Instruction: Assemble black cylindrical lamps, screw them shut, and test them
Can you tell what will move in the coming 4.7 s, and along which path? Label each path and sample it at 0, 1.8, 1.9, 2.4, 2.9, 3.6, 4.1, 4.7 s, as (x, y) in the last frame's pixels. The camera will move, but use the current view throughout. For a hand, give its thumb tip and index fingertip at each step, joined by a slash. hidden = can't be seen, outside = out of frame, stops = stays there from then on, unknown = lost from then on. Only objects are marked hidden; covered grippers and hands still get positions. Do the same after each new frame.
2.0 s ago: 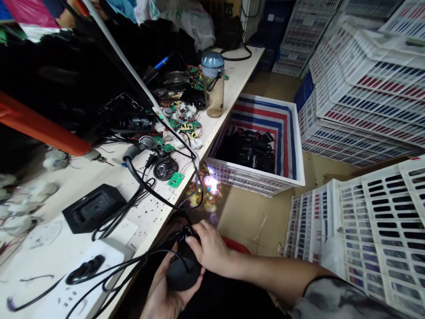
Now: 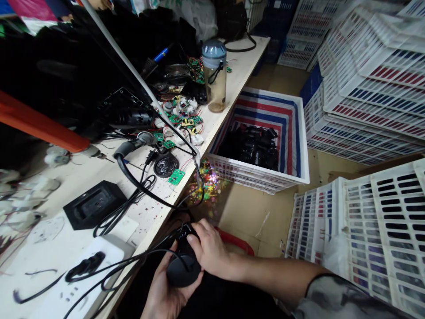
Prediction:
black cylindrical lamp housing: (184, 261) (184, 263) (184, 263) (185, 264) (183, 275) outside stops
black lamp power cord: (113, 273) (109, 277) (109, 278) (111, 279) (115, 282) (115, 282) (115, 282) (111, 284)
right hand: (191, 236)/(187, 228) (192, 237)/(188, 229) (192, 237)/(188, 229) (193, 236)/(188, 231) (190, 243)/(185, 237) (176, 280)/(165, 263) (175, 281)/(165, 263) (175, 281)/(166, 259)

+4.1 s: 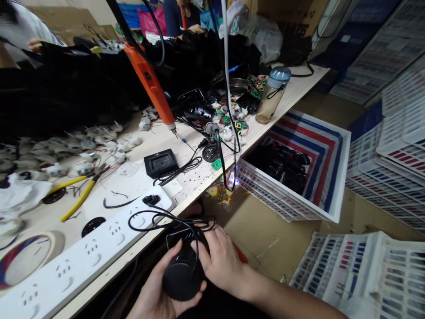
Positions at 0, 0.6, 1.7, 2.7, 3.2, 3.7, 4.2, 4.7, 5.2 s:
black cylindrical lamp housing: (184, 269) (184, 270) (185, 269) (183, 276) (178, 286) (116, 257) (48, 225) (67, 204) (51, 214)
black lamp power cord: (159, 221) (157, 221) (156, 221) (161, 217) (155, 224) (143, 231) (130, 240) (131, 234) (126, 228)
left hand: (188, 245)/(196, 258) (189, 245)/(196, 258) (189, 246)/(197, 259) (188, 246)/(198, 263) (178, 256)/(190, 263) unknown
right hand: (198, 242)/(193, 225) (198, 242)/(194, 223) (199, 241)/(194, 224) (200, 242)/(191, 227) (196, 241)/(186, 234) (187, 223)/(181, 225) (169, 211)/(165, 216) (104, 207)/(86, 201) (33, 197)/(60, 176)

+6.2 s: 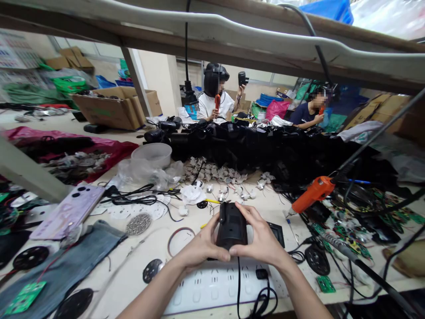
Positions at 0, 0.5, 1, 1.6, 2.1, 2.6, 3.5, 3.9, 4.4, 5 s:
black cylindrical lamp housing: (232, 226) (229, 227) (234, 226) (229, 229) (226, 229) (233, 230) (244, 229) (241, 230) (231, 221) (228, 218)
black curved half-shell cover: hidden hidden hidden (239, 212) (265, 198) stops
white round LED module: hidden hidden hidden hidden (228, 227) (235, 226) (247, 224) (266, 221) (273, 230) (273, 232)
left hand: (233, 262)/(230, 209) (229, 259)/(228, 208) (232, 261)/(232, 206) (229, 258)/(232, 207) (220, 233)/(221, 205) (229, 207)/(235, 205) (243, 210)/(252, 224) (239, 209)/(247, 218) (229, 206)/(229, 205) (277, 246)/(276, 213)
right hand: (231, 251)/(235, 202) (229, 247)/(230, 206) (233, 246)/(235, 205) (238, 228)/(238, 196) (256, 201)/(263, 190) (244, 227)/(245, 234) (257, 226)/(257, 233) (277, 225)/(276, 230) (283, 242)/(275, 240) (302, 236)/(298, 228)

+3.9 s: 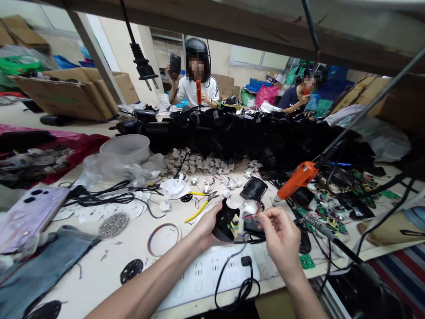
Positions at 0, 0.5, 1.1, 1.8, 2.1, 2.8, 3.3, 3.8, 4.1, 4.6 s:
black cylindrical lamp housing: (226, 222) (216, 213) (211, 210) stops
white round LED module: (249, 211) (257, 218) (257, 221) (255, 222) (255, 221) (251, 222) stops
black perforated pattern disc: hidden (261, 215) (259, 217) (256, 220) (257, 219) (252, 219) stops
orange electric screwdriver: (297, 180) (297, 180) (297, 180) (290, 184) (294, 188) (308, 202) (294, 198) (283, 197) (282, 198) (280, 194)
left hand: (224, 201)/(232, 209) (213, 198)/(214, 197) (262, 233)/(261, 201) (260, 234)/(260, 213) (261, 233)/(260, 215) (255, 233)/(252, 218) (255, 232)/(251, 220) (255, 234)/(253, 219) stops
right hand: (260, 214)/(259, 219) (268, 229)/(260, 227) (285, 222)/(281, 214) (291, 180)/(286, 172) unknown

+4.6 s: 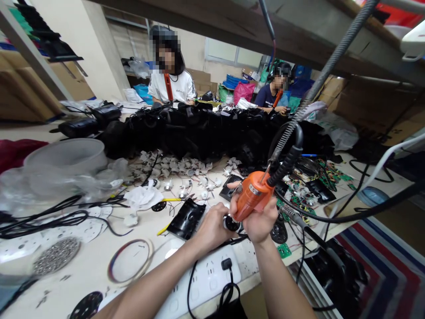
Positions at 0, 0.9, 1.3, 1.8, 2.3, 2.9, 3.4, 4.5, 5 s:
black perforated pattern disc: (231, 222) (231, 223) (224, 217) (186, 228) (191, 226) (207, 215) (205, 222) (187, 228) (183, 227)
orange electric screwdriver: (253, 195) (261, 199) (328, 215) (291, 206) (286, 190) (282, 186) (274, 190) (261, 184) (267, 178)
left hand: (237, 234)/(235, 219) (237, 232)/(236, 222) (231, 228)/(229, 210) (192, 235)/(190, 216) (195, 234)/(194, 214) (212, 222)/(211, 206) (211, 231)/(211, 214) (194, 235)/(197, 224) (178, 225)/(187, 222)
right hand: (276, 198)/(233, 188) (285, 201)/(237, 191) (364, 235)/(273, 191) (311, 211)/(261, 199) (303, 205)/(265, 192) (293, 199)/(259, 187) (284, 195)/(256, 187) (268, 189)/(260, 186) (262, 199)/(263, 192)

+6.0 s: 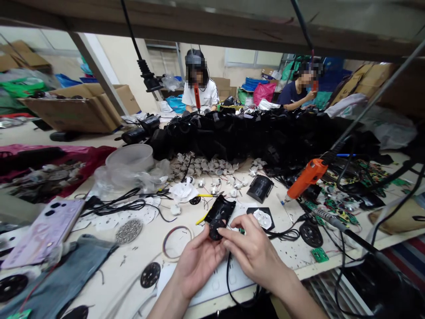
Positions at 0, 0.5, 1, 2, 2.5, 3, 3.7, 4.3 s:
black perforated pattern disc: (216, 229) (219, 231) (219, 237) (198, 219) (196, 218) (184, 220) (188, 223) (190, 222)
clear round lens: (216, 229) (220, 231) (217, 236) (211, 247) stops
crumpled white tissue: (183, 191) (183, 191) (183, 191) (183, 191) (178, 192) (193, 220) (206, 213) (202, 219)
left hand: (211, 225)/(219, 225) (213, 226)/(220, 224) (226, 245)/(223, 227) (204, 225)/(199, 212) (200, 224)/(196, 212) (188, 224)/(186, 211) (192, 228)/(189, 217) (197, 228)/(196, 215)
right hand: (229, 240)/(219, 229) (228, 240)/(218, 230) (242, 229)/(235, 226) (253, 220)/(246, 220) (186, 195)/(181, 194) (187, 210)/(182, 204) (204, 212)/(197, 209) (205, 213)/(196, 211)

